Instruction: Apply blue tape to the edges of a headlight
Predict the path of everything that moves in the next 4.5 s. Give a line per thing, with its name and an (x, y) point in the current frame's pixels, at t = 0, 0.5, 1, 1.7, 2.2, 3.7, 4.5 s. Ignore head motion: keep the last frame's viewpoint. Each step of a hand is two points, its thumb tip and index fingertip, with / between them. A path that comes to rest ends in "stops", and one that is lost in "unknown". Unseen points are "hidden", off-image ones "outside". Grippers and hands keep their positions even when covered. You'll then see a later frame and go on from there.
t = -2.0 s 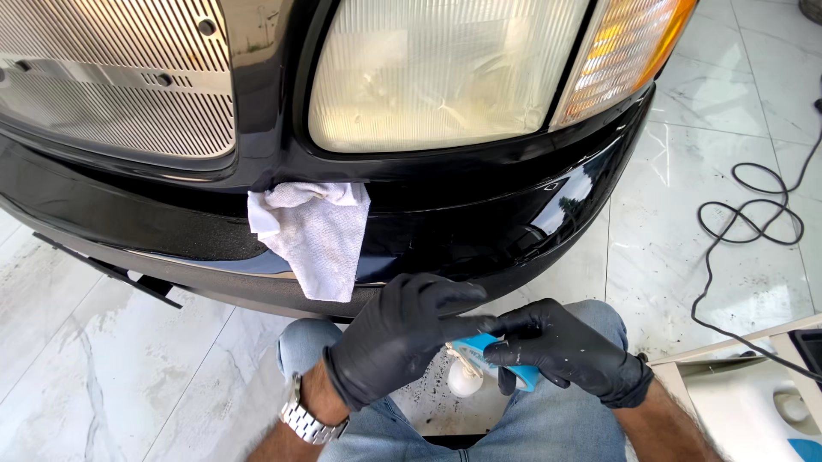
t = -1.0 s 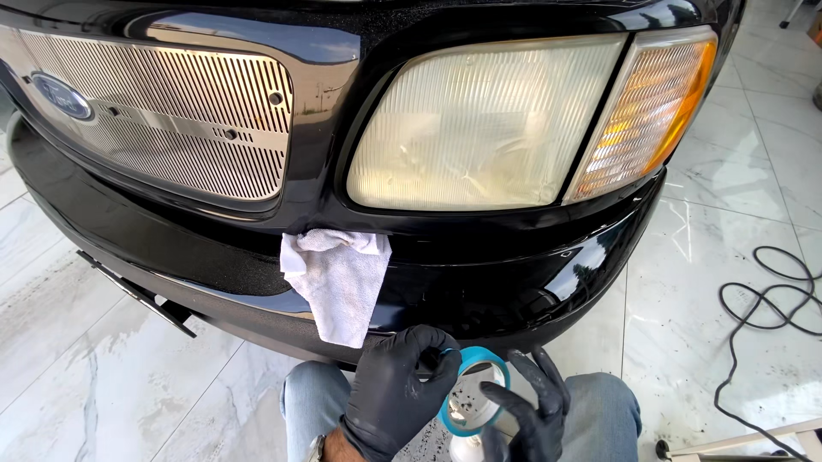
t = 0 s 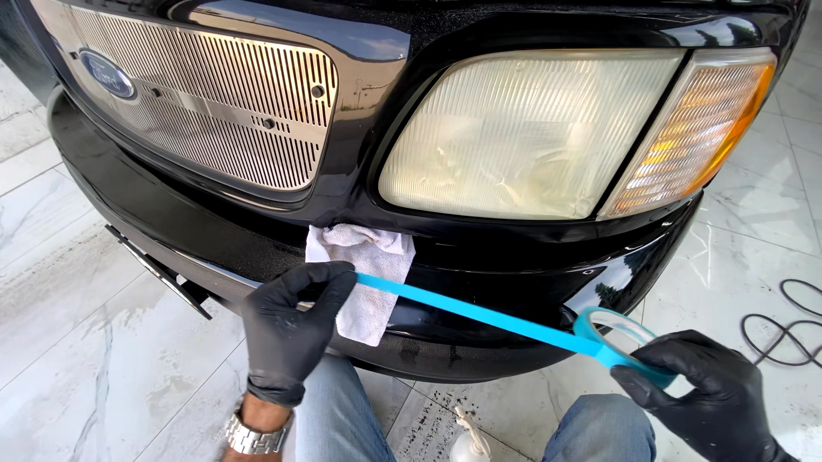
roll of blue tape: (624, 346) (709, 265) (699, 257) (703, 241) (697, 229) (688, 228) (688, 228)
left hand: (349, 278)/(345, 268) (369, 221)/(363, 219) (376, 209)/(368, 206) (376, 217)/(371, 216) stops
right hand: (618, 369)/(635, 363) (674, 255)/(719, 286) (664, 249)/(719, 283) (670, 229)/(721, 268) (664, 218)/(704, 248) (656, 215)/(698, 241) (655, 216)/(700, 245)

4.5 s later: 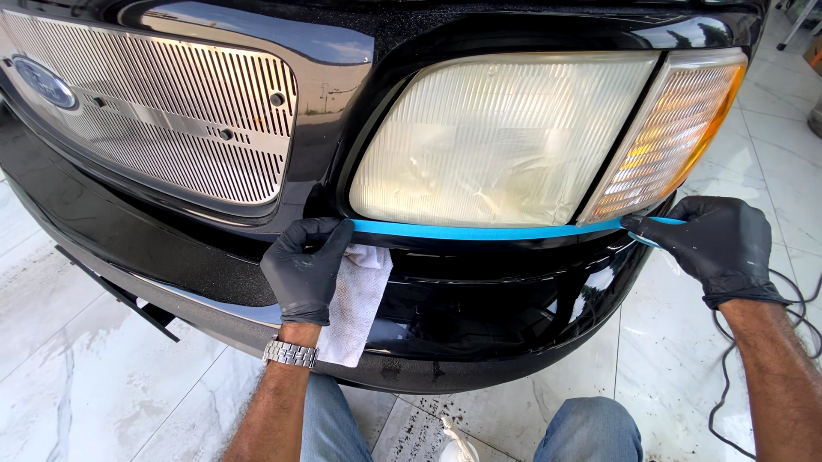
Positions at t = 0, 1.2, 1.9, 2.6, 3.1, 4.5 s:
roll of blue tape: (663, 227) (660, 226) (657, 223) (692, 232) (724, 185) (704, 186)
left hand: (345, 224)/(336, 226) (384, 231)/(387, 230) (520, 239)/(534, 229) (548, 233)/(561, 222) (557, 231)/(553, 246) (570, 252)/(597, 222)
right hand: (630, 216)/(675, 243) (629, 215)/(670, 238) (628, 212)/(668, 235) (665, 243)/(676, 243) (684, 196)/(723, 188) (663, 186)/(708, 184)

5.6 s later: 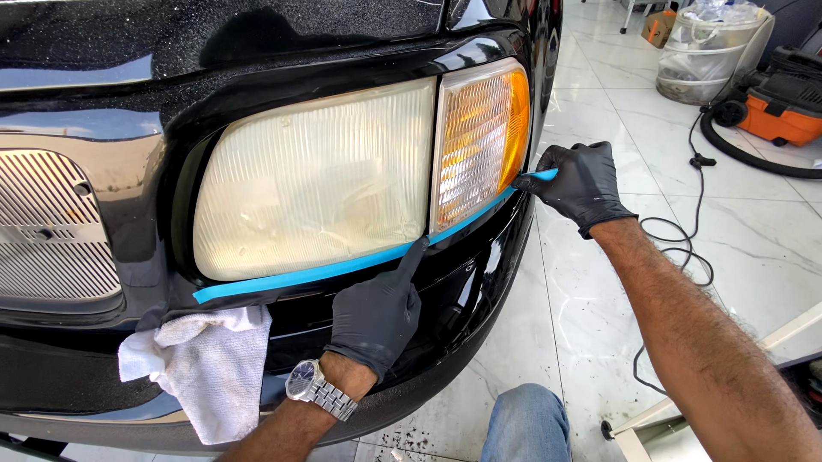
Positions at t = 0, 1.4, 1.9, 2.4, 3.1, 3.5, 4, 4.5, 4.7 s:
roll of blue tape: (543, 175) (554, 157) (546, 156) (546, 164) (544, 161) (545, 164) (553, 162) stops
left hand: (420, 289)/(423, 252) (476, 244)/(499, 192) (475, 251)/(497, 194) (476, 250)/(497, 194) (499, 233)/(507, 182) (488, 247)/(498, 195) (423, 278)/(456, 230) (450, 264)/(477, 211) (339, 319)/(394, 252)
right hand: (514, 182)/(546, 175) (527, 174)/(555, 161) (520, 166)/(545, 156) (523, 171)/(544, 163) (517, 169)/(540, 161) (521, 169)/(546, 164) (523, 168)/(548, 160) (519, 170)/(543, 161) (519, 170)/(551, 171)

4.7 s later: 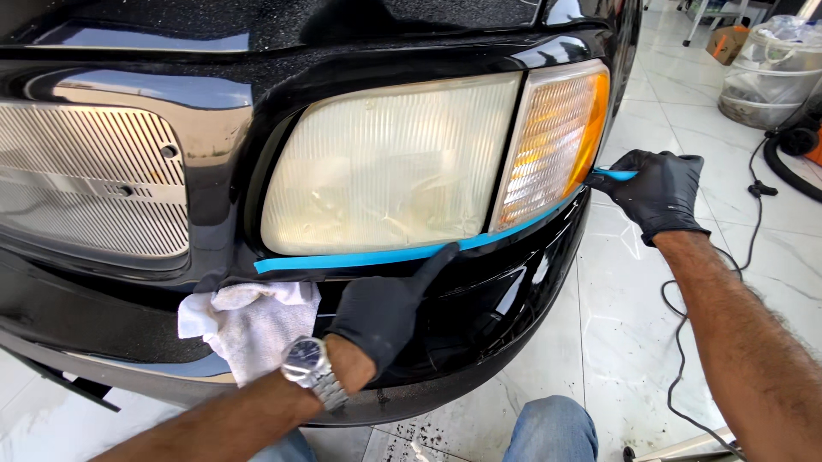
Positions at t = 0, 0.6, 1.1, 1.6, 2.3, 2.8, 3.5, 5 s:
roll of blue tape: (619, 175) (616, 172) (613, 175) (626, 175) (630, 201) (633, 220) (589, 400) (607, 412)
left hand: (390, 304)/(451, 245) (302, 319)/(335, 265) (601, 190)/(612, 186) (593, 139)/(618, 93) (613, 139)/(616, 101) (623, 127)/(629, 88) (578, 353)/(567, 312) (192, 368)/(181, 362)
right hand: (581, 176)/(614, 180) (580, 174)/(611, 173) (594, 185)/(608, 173) (614, 180)/(618, 177) (613, 172)/(617, 167) (625, 206)/(626, 204) (594, 396)/(649, 340) (591, 449)/(599, 394)

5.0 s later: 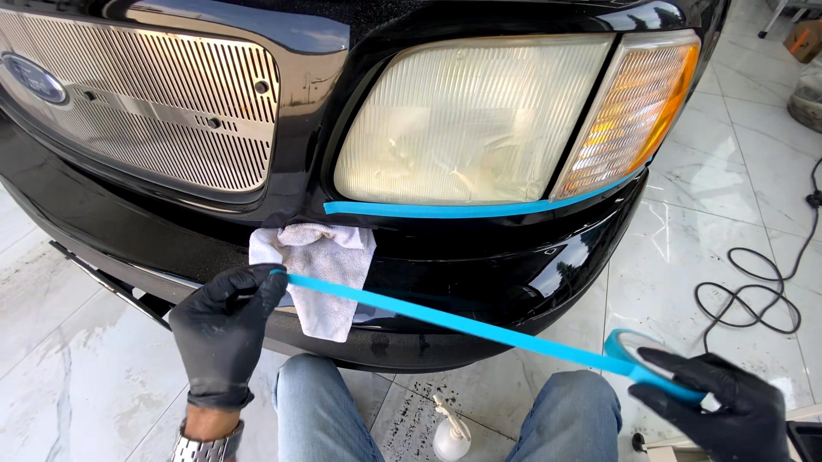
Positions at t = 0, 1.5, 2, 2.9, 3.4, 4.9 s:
roll of blue tape: (655, 366) (694, 236) (723, 239) (672, 198) (663, 187) (662, 181)
left hand: (280, 277)/(270, 271) (333, 216)/(324, 220) (335, 214)/(325, 220) (333, 214)/(326, 217) (332, 217)/(325, 216) (603, 210)/(618, 195)
right hand: (633, 397)/(650, 348) (660, 231)/(685, 230) (687, 236)/(710, 240) (639, 196)/(670, 194) (630, 184)/(661, 180) (634, 176)/(665, 184)

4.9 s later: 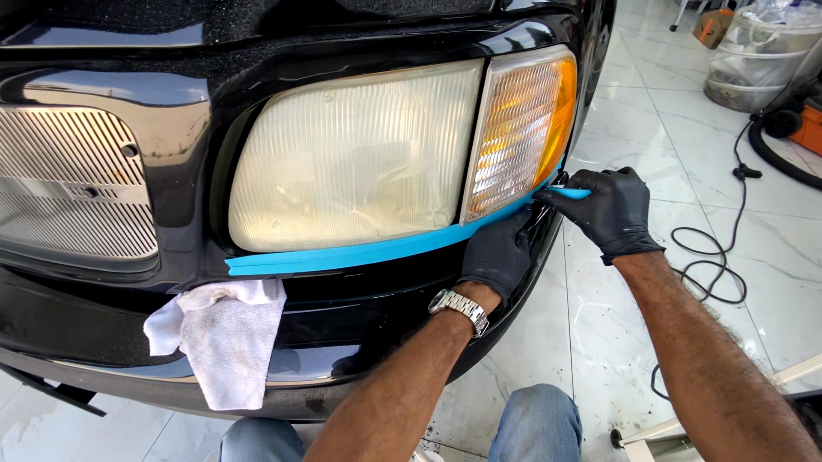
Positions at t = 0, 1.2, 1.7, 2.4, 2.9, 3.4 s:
roll of blue tape: (570, 193) (594, 163) (586, 162) (585, 163) (594, 163) (595, 180)
left hand: (522, 227)/(534, 210) (522, 221)/(530, 208) (520, 218)/(529, 206) (569, 174)/(572, 178) (581, 221)/(568, 169) (570, 224)/(569, 162)
right hand: (544, 191)/(573, 195) (569, 169)/(592, 167) (560, 167)/(583, 165) (568, 169)/(581, 147) (568, 168)/(574, 159) (579, 162)/(577, 152)

